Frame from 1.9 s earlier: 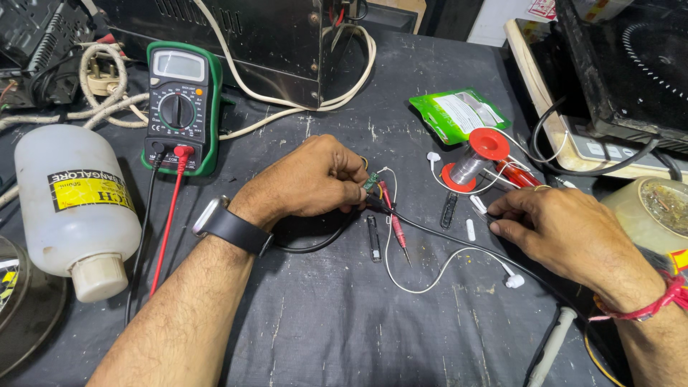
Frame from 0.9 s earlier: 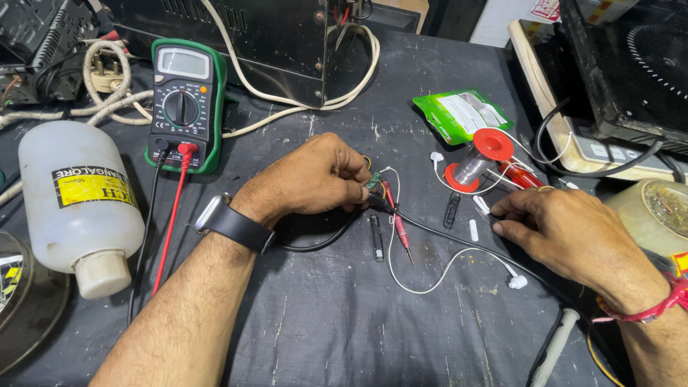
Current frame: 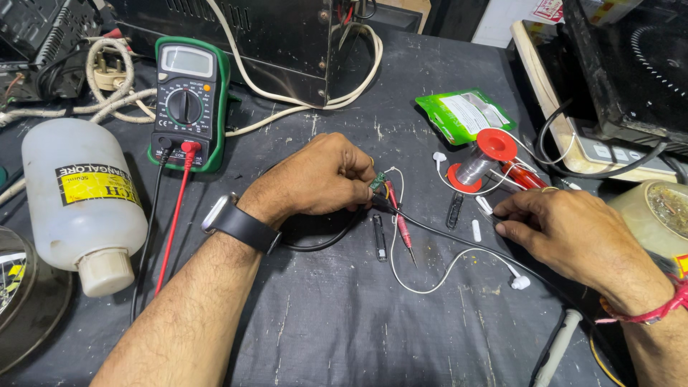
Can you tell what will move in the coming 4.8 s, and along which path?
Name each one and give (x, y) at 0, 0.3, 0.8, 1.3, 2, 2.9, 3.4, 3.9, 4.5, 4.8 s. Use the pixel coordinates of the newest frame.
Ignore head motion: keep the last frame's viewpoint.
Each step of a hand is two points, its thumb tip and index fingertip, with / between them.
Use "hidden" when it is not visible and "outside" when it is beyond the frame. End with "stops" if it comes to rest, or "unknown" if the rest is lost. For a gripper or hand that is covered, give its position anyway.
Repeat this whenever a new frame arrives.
neckband earphones with exposed green circuit board: (377, 181) (377, 182) (377, 179) (373, 189) (372, 186) (404, 179) stops
black charging cable: (384, 202) (384, 202) (384, 202) (384, 202) (384, 202) (408, 193) stops
left hand: (365, 195)/(363, 199) (364, 195)/(360, 202) (368, 195)/(362, 201) (363, 189)/(372, 194) (374, 184)/(372, 188) (382, 231)/(384, 207) (380, 234)/(375, 222) (380, 234)/(367, 223) (378, 236)/(369, 223) (383, 237)/(374, 223)
right hand: (499, 229)/(502, 216) (496, 229)/(502, 217) (498, 228)/(502, 216) (493, 228)/(501, 216) (483, 203)/(498, 190) (402, 204)/(414, 185) stops

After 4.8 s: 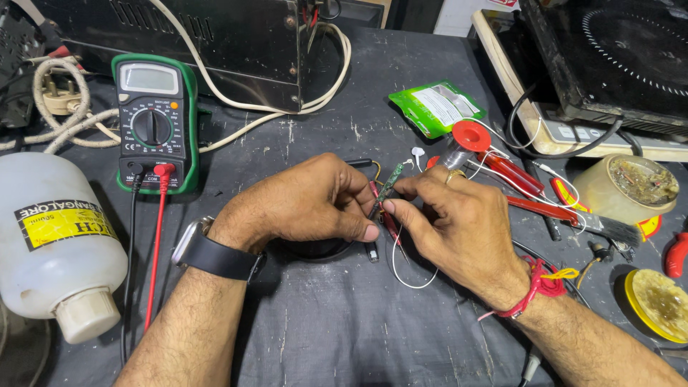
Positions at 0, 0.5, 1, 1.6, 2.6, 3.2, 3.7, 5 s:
black charging cable: (396, 195) (393, 199) (390, 199) hidden hidden (413, 180) (392, 190) (387, 201)
left hand: (375, 241)/(364, 227) (381, 193)/(383, 202) (383, 192)/(380, 204) (383, 193)/(378, 209) (386, 191)/(380, 207) (382, 178)/(377, 193) (380, 177)/(379, 190) (383, 189)/(381, 200)
right hand: (390, 206)/(400, 187) (388, 210)/(396, 193) (387, 211)/(394, 193) (392, 213)/(399, 203) (394, 207)/(404, 206) (410, 200)/(413, 174) (406, 200)/(403, 197) (396, 203)/(393, 209)

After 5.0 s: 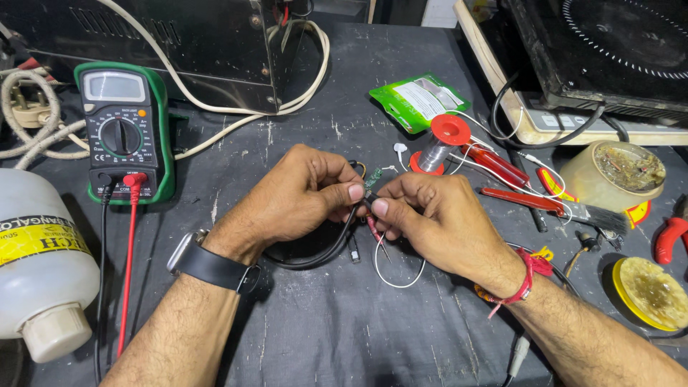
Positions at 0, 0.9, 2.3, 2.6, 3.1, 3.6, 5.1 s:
neckband earphones with exposed green circuit board: (372, 180) (371, 176) (361, 229) (361, 230) (359, 230) (356, 227) (360, 218)
black charging cable: (371, 200) (376, 194) (378, 218) (380, 218) (380, 220) (378, 217) (379, 207)
left hand: (363, 189)/(362, 200) (368, 208)/(369, 195) (339, 213)/(348, 197) (347, 214)/(357, 191) (342, 206)/(356, 188) (344, 196)/(356, 195) (339, 206)/(348, 185)
right hand: (377, 203)/(376, 208) (387, 192)/(382, 192) (385, 226)/(378, 212) (387, 225)/(378, 214) (388, 223)/(380, 211) (386, 223)/(377, 210) (385, 214)/(380, 205)

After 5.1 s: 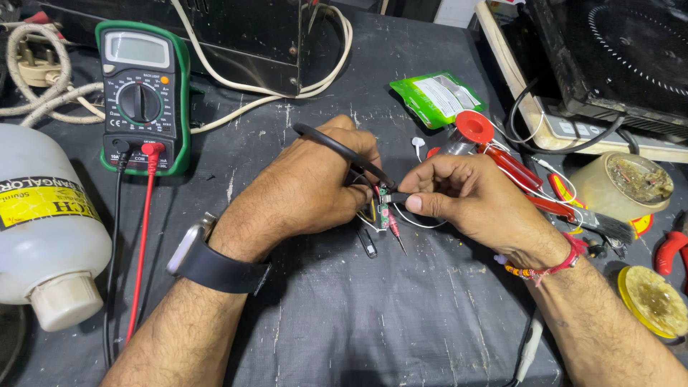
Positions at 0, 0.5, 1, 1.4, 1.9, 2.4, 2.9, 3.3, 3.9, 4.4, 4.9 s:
neckband earphones with exposed green circuit board: (384, 206) (383, 203) (386, 198) (388, 188) (384, 186) (384, 191) (382, 192) (378, 198) stops
left hand: (364, 192)/(374, 172) (371, 191)/(364, 202) (375, 194)/(372, 199) (380, 189)/(368, 193) (379, 189)/(358, 195) (380, 189)/(368, 190) (371, 193)/(362, 198) (371, 193)/(358, 201) (364, 181)/(358, 196) (366, 182)/(355, 195) (371, 184)/(366, 193)
right hand: (406, 205)/(401, 196) (408, 202)/(402, 191) (408, 201)/(406, 187) (406, 201)/(405, 188) (405, 200)/(404, 187) (409, 193)/(407, 181) (403, 200)/(402, 188) stops

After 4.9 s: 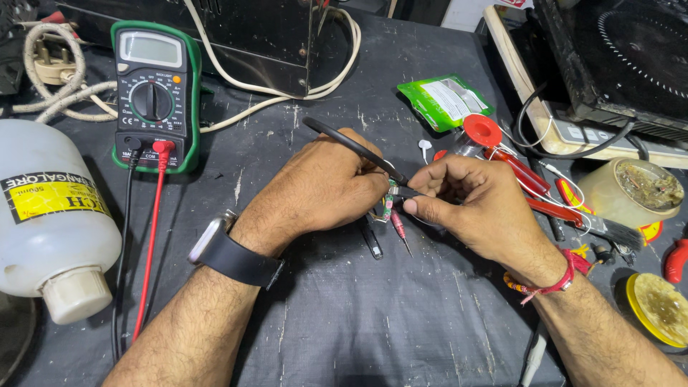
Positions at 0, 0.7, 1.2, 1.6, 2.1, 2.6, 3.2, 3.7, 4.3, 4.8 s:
neckband earphones with exposed green circuit board: (388, 199) (387, 199) (389, 200) (386, 177) (398, 169) (420, 146) stops
black charging cable: (407, 192) (405, 194) (406, 191) (401, 185) (402, 184) (419, 164) stops
left hand: (381, 183)/(375, 191) (378, 184)/(367, 194) (385, 186)/(365, 198) (401, 143)/(366, 193) (389, 142)/(370, 150) (404, 178)/(391, 166) (399, 172)/(390, 187) (397, 179)/(394, 180) (397, 182)/(391, 173) (397, 171)/(401, 160)
right hand: (409, 207)/(412, 191) (408, 208)/(410, 192) (409, 206)/(411, 189) (410, 198)/(411, 190) (411, 189)/(410, 194) (433, 162)/(423, 173) (434, 163)/(421, 174) (433, 167)/(415, 173) stops

